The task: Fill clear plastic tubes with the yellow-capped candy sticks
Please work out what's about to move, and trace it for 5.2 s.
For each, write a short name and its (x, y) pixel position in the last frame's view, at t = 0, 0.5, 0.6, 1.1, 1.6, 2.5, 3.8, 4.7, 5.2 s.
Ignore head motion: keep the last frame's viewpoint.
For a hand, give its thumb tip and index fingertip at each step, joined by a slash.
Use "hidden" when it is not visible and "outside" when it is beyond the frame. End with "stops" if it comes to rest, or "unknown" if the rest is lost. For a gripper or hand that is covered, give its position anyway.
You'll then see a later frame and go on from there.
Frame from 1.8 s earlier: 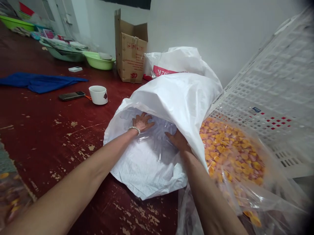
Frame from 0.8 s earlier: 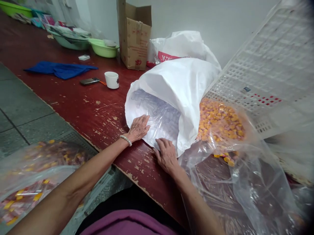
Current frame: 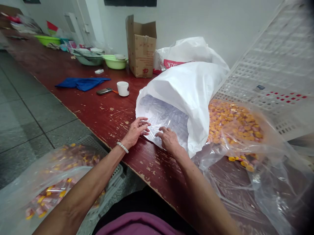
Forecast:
bunch of clear plastic tubes: hidden (168, 137) (170, 138) (169, 140) (156, 155) (175, 175) (169, 170) (193, 179) (196, 192)
yellow-capped candy stick: hidden hidden hidden hidden hidden hidden hidden (223, 175) (216, 175)
left hand: (148, 125)/(148, 120) (145, 134)/(152, 130) (148, 135)/(155, 131) (158, 132)/(154, 130) (159, 149)/(160, 149) (177, 176)/(183, 171) (177, 173)/(177, 163) (203, 195)/(203, 181) (203, 206)/(207, 194)
right hand: (163, 138)/(155, 137) (165, 139)/(165, 135) (166, 139)/(166, 136) (164, 141)/(165, 137) (159, 155)/(157, 147) (203, 192)/(199, 172) unknown

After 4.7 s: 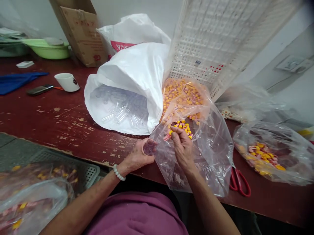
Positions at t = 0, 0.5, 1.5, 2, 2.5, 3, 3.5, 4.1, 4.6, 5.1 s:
bunch of clear plastic tubes: (149, 148) (152, 156) (151, 146) (152, 148) (142, 145) (147, 146) (153, 149) (146, 147) (155, 152) (148, 152)
yellow-capped candy stick: (168, 136) (164, 138) (156, 142) (157, 143) (146, 140) (151, 141) (157, 143) (150, 141) hidden hidden
left hand: (156, 157)/(157, 146) (157, 164)/(160, 154) (156, 156)/(156, 147) (157, 158)/(158, 147) (148, 153)/(148, 143) (152, 155)/(152, 145) (158, 156)/(156, 149) (151, 154)/(150, 145) (156, 158)/(158, 152) (150, 162)/(153, 153)
right hand: (175, 133)/(172, 129) (155, 152)/(155, 150) (182, 141)/(181, 135) (169, 154)/(162, 145) (182, 134)/(178, 132) (176, 132)/(176, 131) (150, 157)/(150, 151) (179, 138)/(180, 137) (158, 149)/(154, 141) (159, 155)/(149, 146)

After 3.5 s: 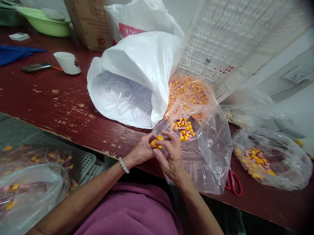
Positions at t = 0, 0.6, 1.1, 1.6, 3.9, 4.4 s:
bunch of clear plastic tubes: (156, 143) (148, 141) (157, 147) (151, 145) hidden hidden
yellow-capped candy stick: (160, 138) (153, 135) hidden hidden hidden hidden
left hand: (160, 151)/(159, 143) (153, 148)/(153, 139) (158, 152)/(160, 147) (152, 156)/(155, 147) unknown
right hand: (153, 150)/(154, 144) (180, 135)/(181, 134) (163, 143)/(159, 135) (161, 150)/(152, 140) (149, 123)/(142, 116) (146, 125)/(141, 118)

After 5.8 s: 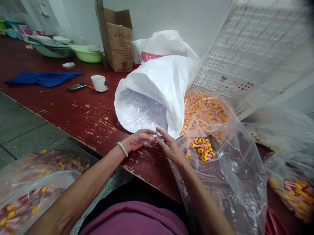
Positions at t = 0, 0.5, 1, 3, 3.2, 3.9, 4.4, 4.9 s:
bunch of clear plastic tubes: (153, 138) (154, 137) (155, 142) (180, 160) (179, 160) (185, 167) (169, 154) (169, 156)
yellow-capped candy stick: hidden hidden hidden (193, 156) (190, 158) (193, 164) (174, 148) (173, 149)
left hand: (154, 140)/(157, 134) (160, 145)/(161, 133) (163, 148)/(159, 140) (182, 170)/(187, 161) (182, 171)/(185, 161) (183, 174)/(189, 167) (174, 166)/(176, 156) (174, 167)/(176, 157)
right hand: (157, 138)/(156, 128) (153, 140)/(163, 127) (149, 148)/(164, 129) (200, 157)/(196, 151) (199, 159)/(193, 156) (210, 146)/(208, 137) (190, 151)/(190, 150) (188, 151)/(188, 148)

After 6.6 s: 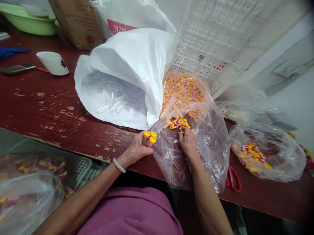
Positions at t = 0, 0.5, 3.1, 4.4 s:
bunch of clear plastic tubes: (149, 139) hidden outside hidden
right hand: (179, 130)/(181, 129) (160, 145)/(155, 137) (136, 110)/(135, 105) (112, 153)/(107, 150)

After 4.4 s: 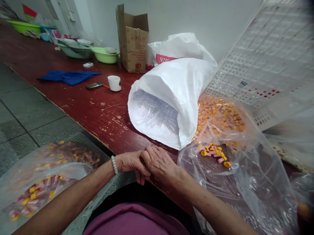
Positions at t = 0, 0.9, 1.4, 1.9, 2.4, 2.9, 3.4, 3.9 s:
bunch of clear plastic tubes: hidden (130, 146) (146, 139) (155, 146) (166, 158) (165, 159) (174, 169) (172, 164)
yellow-capped candy stick: hidden hidden hidden hidden hidden (217, 158) (186, 171) (180, 163)
left hand: (150, 177)/(150, 177) (136, 147)/(137, 142) (156, 142)/(155, 136) (164, 154)/(160, 141) (163, 162)/(169, 155) (172, 168)/(174, 159) (177, 182)/(183, 175) (175, 173)/(177, 166)
right hand: (147, 166)/(144, 162) (157, 127)/(157, 123) (154, 144)/(153, 132) (168, 162)/(165, 149) (225, 159)/(221, 154) (218, 157)/(222, 155) (194, 180)/(184, 164) (217, 162)/(223, 162)

